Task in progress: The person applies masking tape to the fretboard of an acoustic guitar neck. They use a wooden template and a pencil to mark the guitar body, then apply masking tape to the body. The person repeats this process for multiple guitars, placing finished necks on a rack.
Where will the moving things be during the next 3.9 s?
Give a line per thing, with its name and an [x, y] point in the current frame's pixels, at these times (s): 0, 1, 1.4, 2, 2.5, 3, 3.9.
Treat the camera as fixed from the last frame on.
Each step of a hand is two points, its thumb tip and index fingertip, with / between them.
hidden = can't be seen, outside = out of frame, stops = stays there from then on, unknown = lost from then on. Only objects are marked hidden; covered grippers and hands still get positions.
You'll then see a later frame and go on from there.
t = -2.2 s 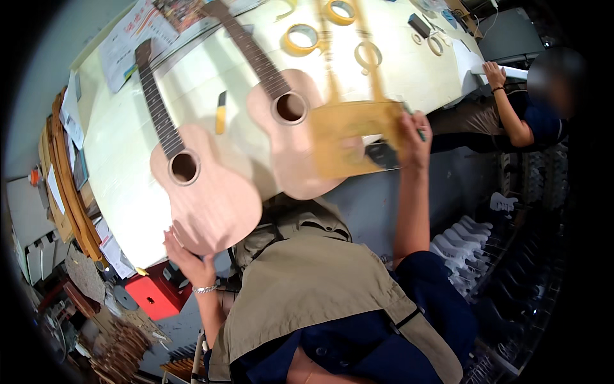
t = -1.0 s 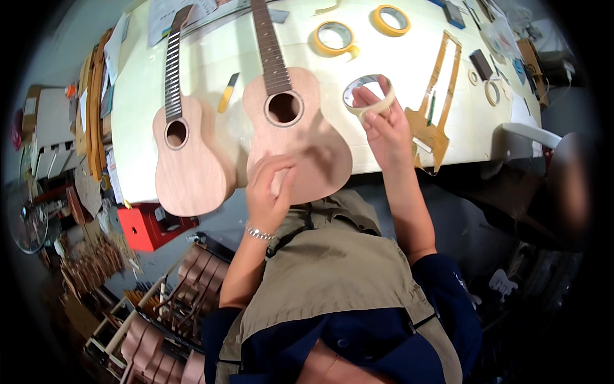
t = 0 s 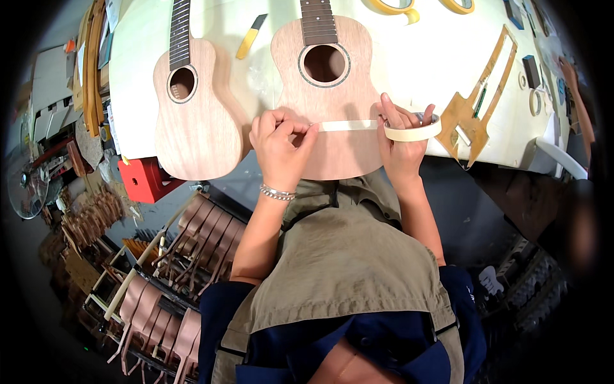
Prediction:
thin cream masking tape roll: [412, 126] [406, 122] [401, 120] [356, 133] [221, 142] [264, 129] [267, 125]
yellow-handled blade: [251, 36] [247, 18] [357, 149] [155, 100] [116, 140] [116, 140] [147, 122]
left hand: [315, 128]/[303, 134] [247, 28]/[238, 22] [346, 131]/[338, 133] [149, 88]/[151, 81] [194, 152]/[191, 147] [193, 136]/[184, 140] [151, 122]/[145, 118]
right hand: [384, 118]/[382, 95] [377, 118]/[373, 106] [373, 120]/[371, 108] [315, 137]/[353, 103] [192, 152]/[203, 122] [241, 122]/[228, 101] [245, 123]/[225, 103]

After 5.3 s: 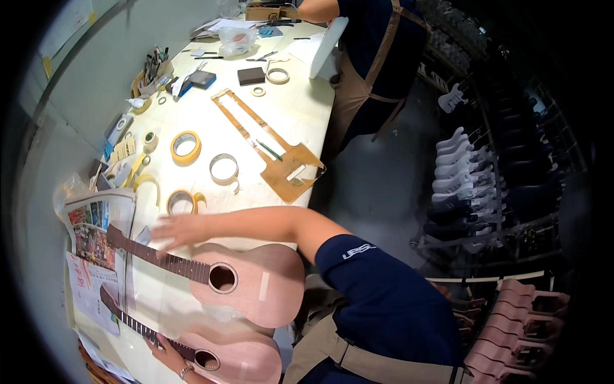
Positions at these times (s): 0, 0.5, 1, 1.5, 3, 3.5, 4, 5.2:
wooden ukulele: [205, 360] [105, 345] outside outside outside stops
wooden ukulele: [222, 278] [183, 300] [153, 313] stops
yellow masking tape roll: [181, 204] [181, 204] [181, 204] [182, 247] [276, 246] [274, 253] [273, 274] [258, 283]
yellow-handled blade: hidden [190, 375] [190, 375] [190, 375] [190, 375] [190, 375] [190, 375] [242, 324]
left hand: [158, 335]/[140, 334] outside [242, 370]/[239, 353] [239, 345]/[228, 340] [224, 380]/outside [241, 375]/[216, 380] [225, 338]/[205, 335] [247, 320]/[225, 317]
right hand: [175, 242]/[160, 256] [167, 231]/[165, 230] [194, 266]/[186, 260] [189, 241]/[180, 235] [268, 256]/[258, 221] [264, 265]/[257, 228] [278, 292]/[246, 282] [251, 298]/[241, 294]

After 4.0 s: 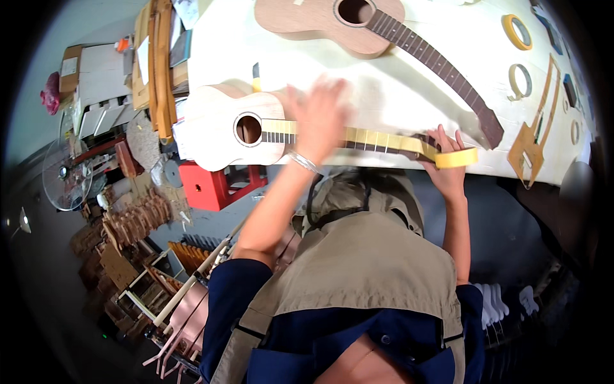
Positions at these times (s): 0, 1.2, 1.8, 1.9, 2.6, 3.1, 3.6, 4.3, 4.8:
yellow masking tape roll: [456, 158] [452, 147] [447, 141] [447, 142] [466, 132] [459, 126] [455, 127] [443, 124] [440, 127]
yellow-handled blade: [256, 78] [386, 130] [349, 152] [349, 152] [349, 152] [349, 152] [349, 152] [377, 144] [385, 135]
left hand: [346, 110]/[344, 84] [384, 134]/[377, 105] [393, 167]/[376, 126] [393, 162]/[378, 128] [259, 122]/[254, 119] [261, 121]/[246, 115] [294, 145]/[261, 115] [375, 147]/[368, 136] [383, 129]/[375, 109]
right hand: [420, 161]/[437, 126] [428, 138]/[430, 124] [424, 154]/[453, 120] [423, 156]/[452, 122] [432, 125]/[465, 100] [433, 122]/[475, 102] [425, 119]/[470, 104] [419, 117]/[451, 99] [414, 120]/[430, 105]

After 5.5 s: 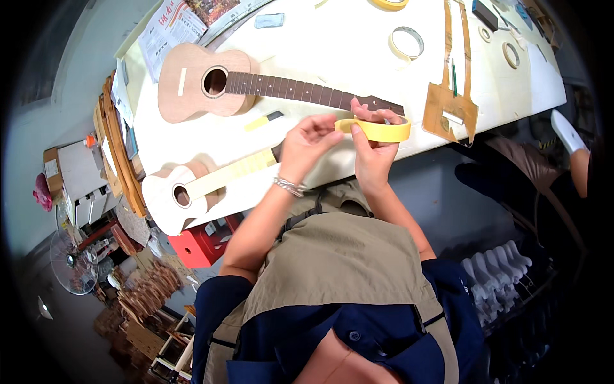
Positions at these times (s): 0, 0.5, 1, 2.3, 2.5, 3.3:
yellow masking tape roll: [382, 128] [411, 132] [409, 122] [403, 123] [402, 123] [391, 132]
yellow-handled blade: [264, 120] [264, 120] [264, 120] [280, 118] [339, 115] [336, 109]
left hand: [331, 131]/[329, 119] [232, 81]/[232, 80] [234, 82]/[215, 69] [282, 122]/[278, 119] [337, 115]/[332, 101] [326, 118]/[332, 105]
right hand: [353, 127]/[375, 109] [397, 120]/[431, 108] [388, 112]/[431, 102] [377, 109]/[398, 93] [375, 109]/[395, 93] [354, 128]/[362, 117]

